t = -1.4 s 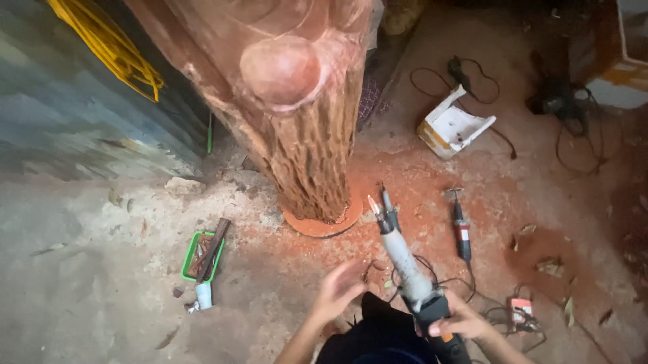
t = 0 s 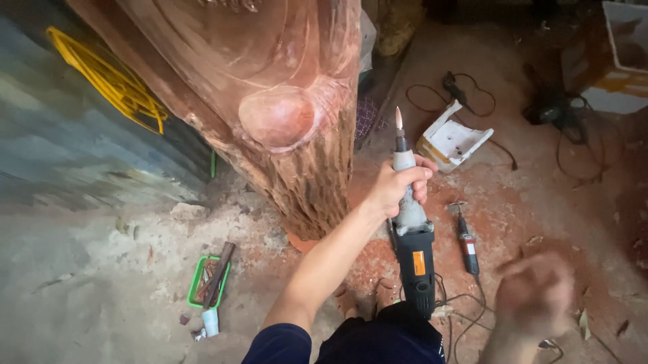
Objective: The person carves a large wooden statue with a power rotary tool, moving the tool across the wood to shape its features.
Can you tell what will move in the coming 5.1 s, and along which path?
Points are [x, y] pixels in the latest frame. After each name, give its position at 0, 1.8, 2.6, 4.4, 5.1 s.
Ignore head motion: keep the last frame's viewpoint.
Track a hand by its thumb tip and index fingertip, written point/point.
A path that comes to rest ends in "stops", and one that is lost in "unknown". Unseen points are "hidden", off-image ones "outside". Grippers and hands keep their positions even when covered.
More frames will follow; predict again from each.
large black and silver rotary grinder with orange label: [413, 233] [414, 209] [406, 202] [425, 156] [433, 169]
left hand: [432, 174]/[434, 171] [349, 218]/[357, 212] [363, 137]/[360, 132] [328, 108]/[321, 106] [339, 115]/[330, 101]
right hand: [564, 313]/[545, 294] [417, 240]/[417, 180] [479, 271]/[462, 199] [569, 235]/[523, 136] [562, 252]/[525, 161]

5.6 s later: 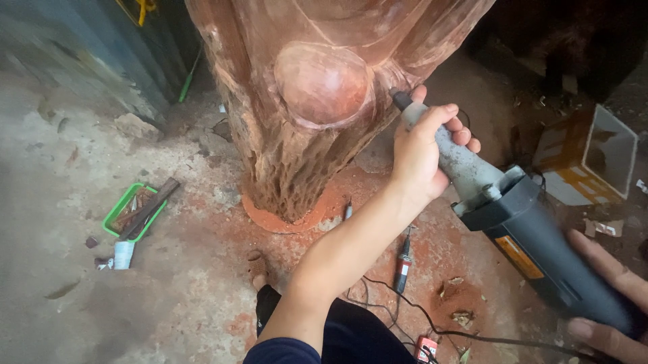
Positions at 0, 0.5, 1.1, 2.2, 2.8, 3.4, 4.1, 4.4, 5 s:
large black and silver rotary grinder with orange label: [501, 206] [493, 214] [483, 218] [463, 222] [455, 222] [439, 226] [426, 227] [421, 229] [413, 228]
left hand: [452, 108]/[424, 84] [455, 119]/[421, 92] [450, 113]/[420, 95] [440, 122]/[412, 97] [438, 126]/[411, 100] [430, 135]/[406, 101] [423, 141]/[402, 108] [422, 143]/[400, 108] [418, 147]/[393, 111]
right hand: [571, 329]/[574, 234] [554, 328]/[558, 241] [538, 331]/[544, 248] [497, 320]/[510, 251] [483, 318]/[499, 255] [461, 312]/[479, 254] [442, 307]/[461, 254] [433, 307]/[455, 256] [424, 300]/[444, 252]

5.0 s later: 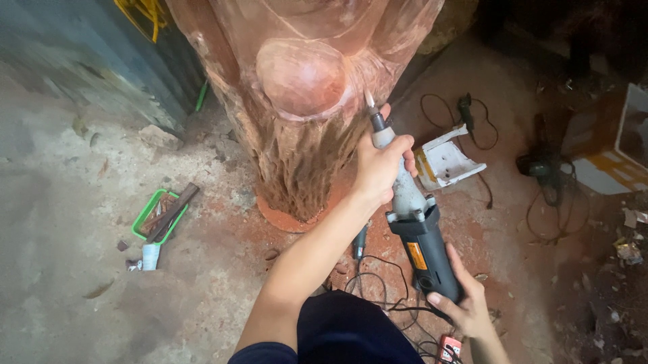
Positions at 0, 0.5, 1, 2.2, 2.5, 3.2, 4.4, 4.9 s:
large black and silver rotary grinder with orange label: [414, 222] [410, 231] [416, 222] [412, 219] [406, 211] [400, 219] [389, 227] [382, 231]
left hand: [410, 140]/[386, 106] [403, 135]/[378, 104] [398, 118]/[384, 102] [399, 112]/[384, 120] [394, 107]/[381, 123] [405, 118]/[394, 129] [405, 133]/[391, 138] [405, 139]/[391, 143]
right hand: [430, 296]/[450, 247] [438, 331]/[455, 260] [456, 342]/[471, 271] [454, 347]/[467, 268] [447, 342]/[460, 262] [428, 349]/[448, 266] [399, 347]/[428, 276] [385, 346]/[415, 281]

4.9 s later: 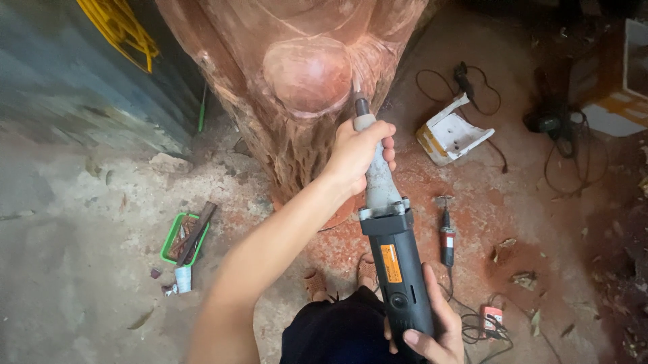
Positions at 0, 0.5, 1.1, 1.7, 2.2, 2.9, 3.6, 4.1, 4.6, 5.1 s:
large black and silver rotary grinder with orange label: [387, 223] [380, 226] [371, 234] [374, 231] [385, 225] [394, 219] [396, 219] [393, 222] stops
left hand: [393, 128]/[380, 134] [395, 134]/[383, 133] [392, 146]/[379, 139] [386, 144]/[377, 141] [388, 135]/[382, 139] [388, 127]/[383, 133] [392, 125]/[386, 130] [394, 128]/[388, 133] [396, 133]/[384, 134] [396, 135]/[384, 135]
right hand: [409, 336]/[429, 266] [390, 335]/[416, 269] [373, 335]/[403, 275] [381, 331]/[404, 270] [407, 323]/[424, 258] [428, 320]/[436, 252] [430, 322]/[440, 251] [423, 324]/[436, 256] [418, 323]/[431, 257] [413, 321]/[428, 260]

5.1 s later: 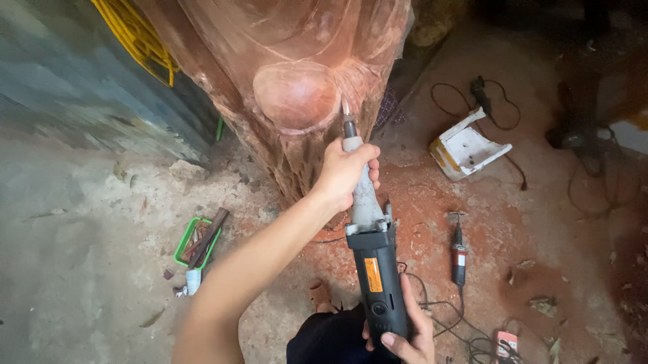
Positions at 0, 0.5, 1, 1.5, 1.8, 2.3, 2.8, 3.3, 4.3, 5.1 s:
large black and silver rotary grinder with orange label: [370, 240] [372, 245] [370, 236] [366, 237] [360, 235] [359, 237] [361, 239] [359, 238] [353, 231] [361, 228]
left hand: [377, 150]/[366, 150] [384, 158]/[376, 146] [376, 149]/[366, 156] [375, 150]/[363, 156] [371, 152]/[358, 156] [371, 159]/[369, 150] [382, 167]/[375, 155] [382, 167]/[376, 148] [378, 169]/[376, 155] [380, 167]/[366, 171]
right hand: [385, 337]/[407, 276] [380, 317]/[397, 257] [381, 314]/[397, 255] [375, 310]/[390, 253] [366, 303]/[385, 249] [361, 298]/[382, 247] [358, 290]/[360, 255] [351, 282]/[356, 254] [343, 269]/[351, 240] [353, 264]/[359, 237]

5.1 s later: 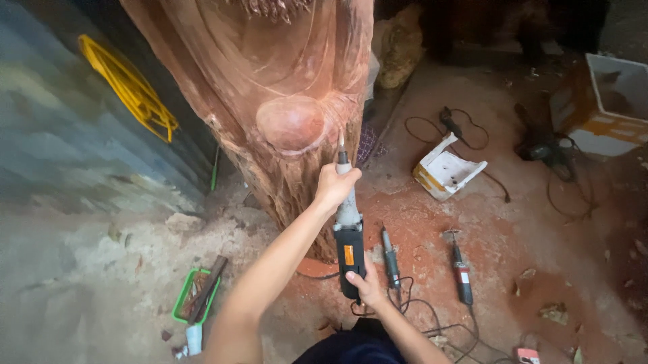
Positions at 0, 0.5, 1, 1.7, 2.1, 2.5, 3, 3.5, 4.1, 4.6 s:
large black and silver rotary grinder with orange label: [348, 234] [355, 233] [363, 247] [379, 232] [403, 254] [408, 251] [362, 245] [355, 245] [348, 247] [346, 250]
left hand: [356, 175]/[344, 179] [352, 171]/[349, 165] [362, 182]/[360, 174] unknown
right hand: [347, 271]/[350, 248] [360, 268]/[357, 243] [371, 283]/[360, 264] [369, 262]/[362, 269] [394, 287]/[392, 292] [403, 293]/[397, 283] [362, 283]/[369, 281] [356, 289]/[355, 280] [337, 288]/[348, 271] [332, 290]/[338, 277]

